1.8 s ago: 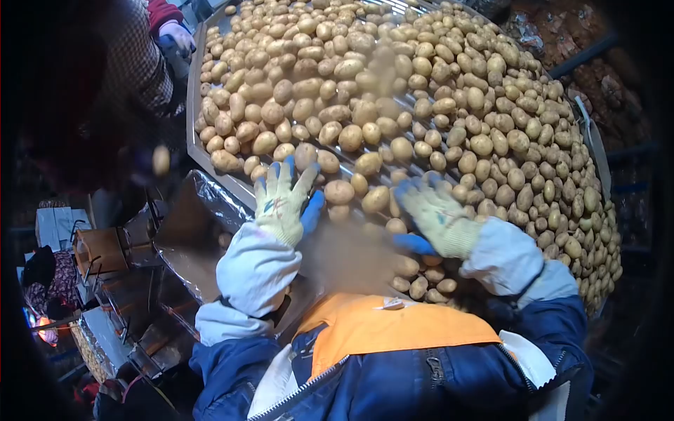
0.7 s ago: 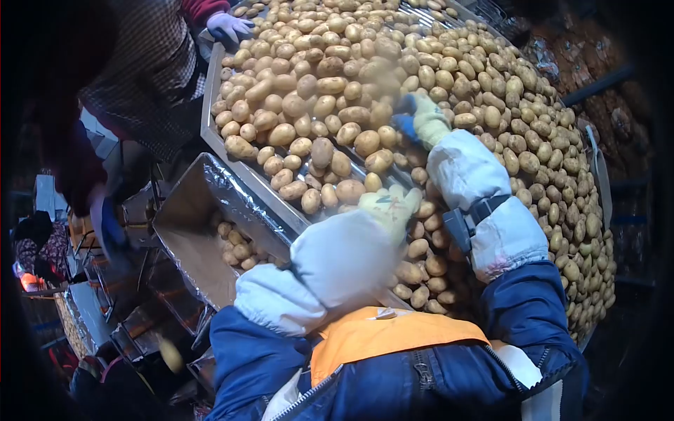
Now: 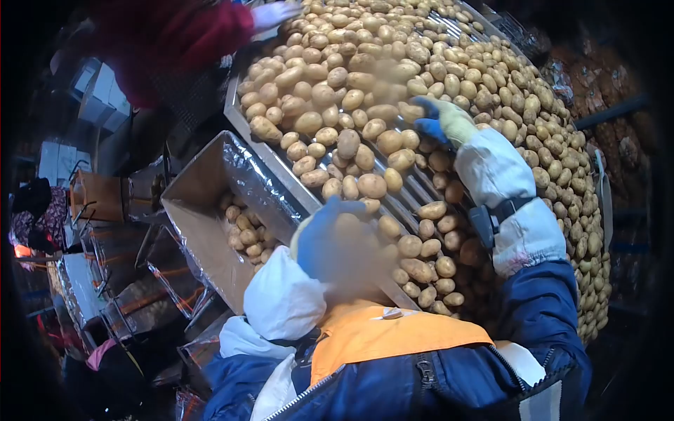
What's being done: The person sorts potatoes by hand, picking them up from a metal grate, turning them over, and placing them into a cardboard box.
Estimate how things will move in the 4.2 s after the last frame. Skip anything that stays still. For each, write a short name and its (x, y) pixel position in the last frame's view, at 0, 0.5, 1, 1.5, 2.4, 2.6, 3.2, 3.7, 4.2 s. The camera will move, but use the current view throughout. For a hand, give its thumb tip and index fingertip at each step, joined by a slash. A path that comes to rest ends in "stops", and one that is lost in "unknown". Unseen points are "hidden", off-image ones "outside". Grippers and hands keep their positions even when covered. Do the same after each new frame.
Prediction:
round tan potato: (413, 113) (263, 243) hidden hidden hidden hidden hidden hidden hidden
oblong brownish potato: hidden hidden hidden hidden (388, 181) (388, 181) (396, 176) (369, 233) (214, 336)
left hand: (326, 197)/(358, 207) (231, 237)/(220, 222) (421, 299)/(436, 275) (391, 173)/(387, 142) (375, 246)/(379, 228) (380, 213)/(380, 193) (395, 179)/(385, 147) (359, 200)/(387, 228) (213, 338)/(225, 317)
right hand: (422, 124)/(418, 99) (304, 262)/(294, 220) (437, 300)/(454, 263) (397, 192)/(405, 152) (447, 239)/(440, 217) (454, 182)/(454, 161) (439, 162)/(438, 142) (392, 212)/(391, 170) (377, 229)/(364, 210)

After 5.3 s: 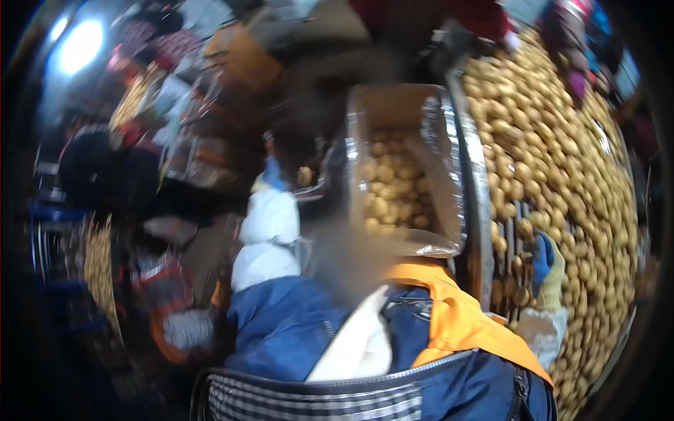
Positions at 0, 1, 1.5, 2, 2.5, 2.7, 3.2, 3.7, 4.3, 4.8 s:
oval brown potato: hidden hidden (531, 207) (523, 192) hidden hidden hidden hidden hidden hidden
small spotted potato: hidden hidden (567, 232) (568, 248) hidden hidden hidden hidden hidden hidden
left hand: (275, 177)/(272, 177) (505, 205)/(514, 197) (526, 225)/(528, 214) (533, 167)/(532, 189) (468, 196)/(472, 174) (510, 280)/(532, 268) (524, 214)/(530, 204) (498, 182)/(503, 171) (509, 229)/(522, 218) (522, 249)/(532, 237)
right hand: (538, 240)/(536, 232) (506, 247)/(517, 219) (560, 234)/(568, 221) (576, 243)/(569, 236) (560, 248)/(578, 231) (522, 311)/(554, 286) (541, 211)/(555, 192) (546, 261)/(559, 251) (596, 251)/(610, 247) (576, 261)/(577, 263)

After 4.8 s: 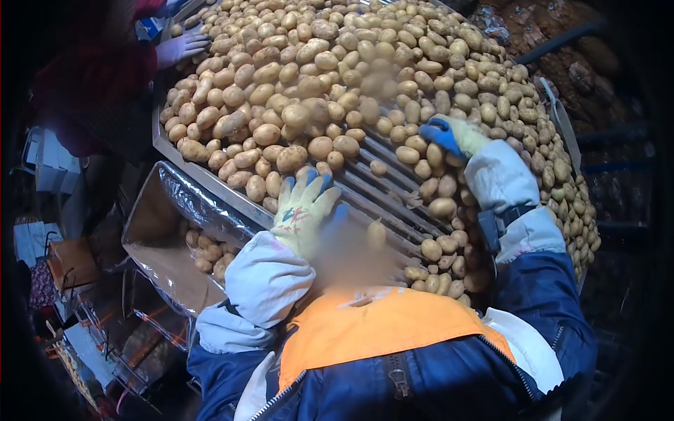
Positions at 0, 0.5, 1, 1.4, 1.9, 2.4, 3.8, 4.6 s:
handful of small potatoes: hidden hidden hidden hidden hidden hidden (381, 232) (388, 204)
left hand: (340, 212)/(339, 191) (382, 244)/(387, 207) (319, 202)/(324, 182) (342, 217)/(345, 194) (348, 231)/(354, 204) (350, 235)/(354, 218) (368, 190)/(393, 197) (387, 203)/(396, 201)
right hand: (422, 134)/(428, 129) (456, 219)/(469, 186) (421, 228)/(419, 207) (415, 247)/(421, 209) (431, 242)/(430, 208) (450, 232)/(452, 209) (452, 169)/(450, 166) (456, 135)/(451, 129)

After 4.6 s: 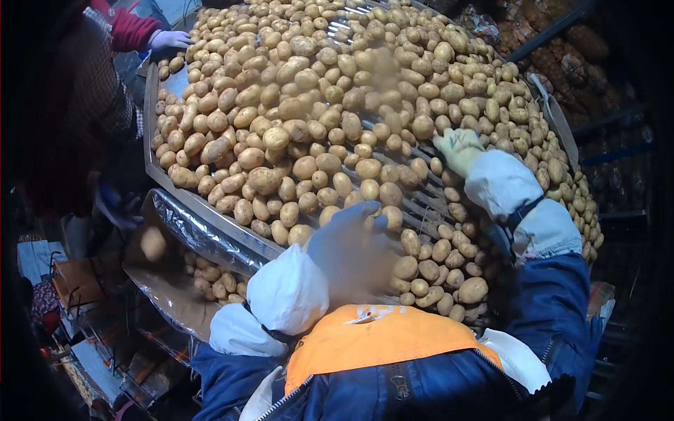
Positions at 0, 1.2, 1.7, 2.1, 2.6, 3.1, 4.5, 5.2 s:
handful of small potatoes: (369, 224) (371, 221) (375, 220) (358, 221) (338, 233) (153, 309) hidden hidden
left hand: (366, 224)/(378, 220) (351, 200)/(382, 197) (365, 217)/(376, 202) (325, 193)/(353, 191) (308, 201)/(340, 193) (132, 311)/(143, 313) (263, 158)/(259, 130) (229, 178)/(220, 160)
right hand: (444, 143)/(440, 138) (418, 161)/(425, 162) (402, 142)/(401, 128) (406, 152)/(402, 130) (360, 208)/(355, 179) (337, 222)/(330, 200) (378, 222)/(375, 185) (317, 242)/(292, 227)

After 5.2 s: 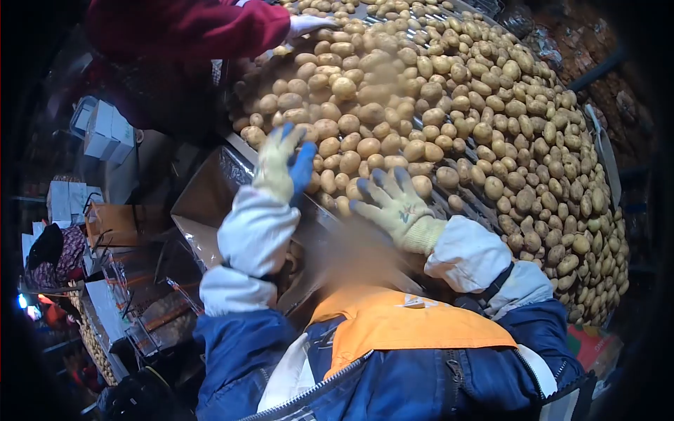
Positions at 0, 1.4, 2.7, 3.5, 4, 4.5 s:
smooth yellow potato: hidden hidden (376, 206) (360, 212) (272, 254) hidden
oval tan potato: hidden hidden hidden (408, 164) (364, 189) hidden
left hand: (306, 147)/(301, 129) (396, 146)/(399, 122) (368, 176)/(379, 180) (354, 184)/(376, 183) (246, 233)/(270, 224) (279, 241)/(280, 225)
right hand: (377, 223)/(357, 204) (415, 127)/(421, 105) (451, 143)/(454, 130) (421, 175)/(424, 153) (370, 213)/(360, 187) (422, 201)/(432, 169)

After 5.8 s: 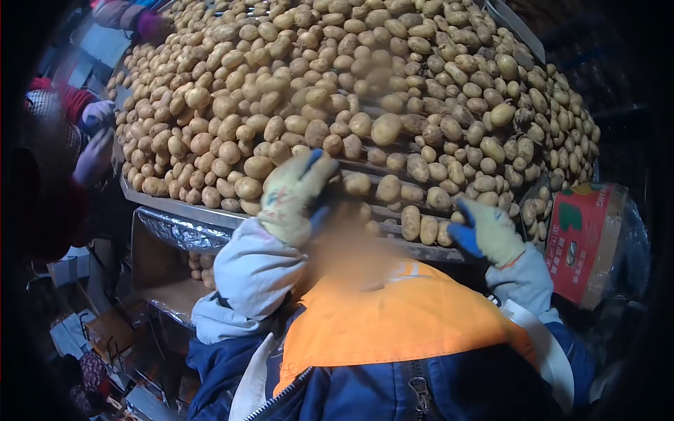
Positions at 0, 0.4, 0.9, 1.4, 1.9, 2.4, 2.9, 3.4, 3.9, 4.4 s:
large round potato: (386, 128) (382, 120) (377, 111) (310, 182) (316, 206) (275, 232) (183, 360) hidden hidden hidden
small yellow potato: hidden hidden hidden (471, 218) (433, 215) (388, 211) hidden hidden hidden hidden
oval tan potato: hidden hidden hidden (429, 230) (402, 219) (395, 246) (230, 298) (215, 302) hidden hidden
left hand: (332, 203)/(337, 163) (383, 152)/(403, 124) (390, 131)/(377, 86) (303, 177)/(297, 149) (294, 183)/(308, 175) (248, 221)/(267, 200) (169, 364)/(173, 352) (189, 281)/(214, 253) (245, 392)/(248, 387) (270, 265)/(244, 243)
right hand: (461, 226)/(461, 202) (408, 208)/(404, 185) (411, 197)/(420, 175) (468, 220)/(466, 199) (430, 235)/(400, 232) (418, 253)/(373, 200) (212, 292)/(198, 263) (184, 268)/(167, 241) (286, 196)/(266, 175) (397, 198)/(390, 151)

